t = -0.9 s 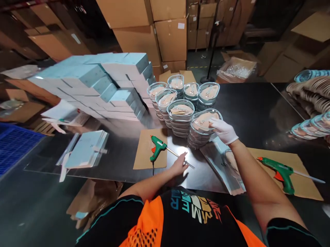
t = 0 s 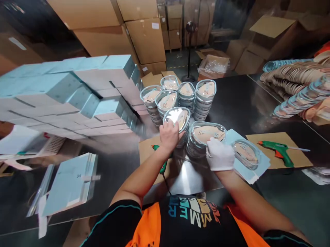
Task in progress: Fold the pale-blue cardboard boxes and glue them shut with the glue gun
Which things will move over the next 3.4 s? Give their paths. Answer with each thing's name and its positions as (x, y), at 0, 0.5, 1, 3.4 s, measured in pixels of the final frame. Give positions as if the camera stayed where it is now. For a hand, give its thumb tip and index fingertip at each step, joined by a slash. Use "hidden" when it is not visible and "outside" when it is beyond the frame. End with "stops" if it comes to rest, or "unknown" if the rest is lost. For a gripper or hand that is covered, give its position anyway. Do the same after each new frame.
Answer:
stack of large clear oval containers: (204, 139) (209, 129) stops
left hand: (184, 132)/(176, 123) (175, 149)/(172, 136) (141, 202)/(149, 185) (101, 192)/(95, 166)
right hand: (208, 144)/(207, 149) (192, 144)/(193, 137) unknown

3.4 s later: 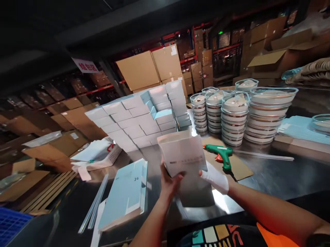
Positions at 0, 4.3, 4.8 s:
green hot glue gun: (222, 154) (221, 165) (222, 160)
pale-blue cardboard box: (186, 167) (195, 176) (198, 178)
left hand: (182, 175)/(164, 157) (183, 167)/(178, 159) (190, 180)/(184, 166)
right hand: (199, 166)/(189, 153) (215, 149)/(215, 150) (210, 176)/(204, 165)

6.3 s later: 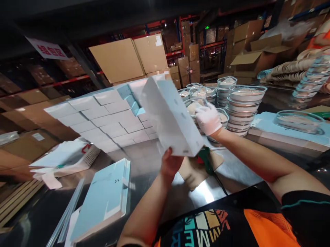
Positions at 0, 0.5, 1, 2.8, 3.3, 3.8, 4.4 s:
green hot glue gun: (205, 157) (205, 157) (205, 157) (212, 147) (206, 154) (203, 159) (203, 156)
pale-blue cardboard box: (172, 118) (178, 124) (182, 164) (172, 172) (172, 177) (171, 176) (174, 175)
clear container pack with beige inserts: (196, 110) (200, 118) (188, 151) hidden hidden hidden hidden
left hand: (169, 146)/(175, 140) (178, 142)/(182, 138) (175, 185)/(163, 168) (166, 174)/(160, 167) (173, 175)/(165, 168) (157, 174)/(155, 166) (162, 176)/(154, 168)
right hand: (198, 113)/(197, 117) (205, 115)/(201, 112) (186, 141)/(190, 142) (203, 160)/(201, 153) unknown

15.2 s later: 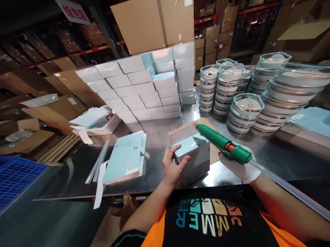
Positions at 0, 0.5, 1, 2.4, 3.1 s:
pale-blue cardboard box: (192, 156) (192, 157) (192, 154) (198, 164) (197, 161)
left hand: (188, 155)/(181, 146) (179, 151)/(175, 144) (183, 151)/(181, 144) (189, 176)/(199, 164) (190, 174)/(193, 154)

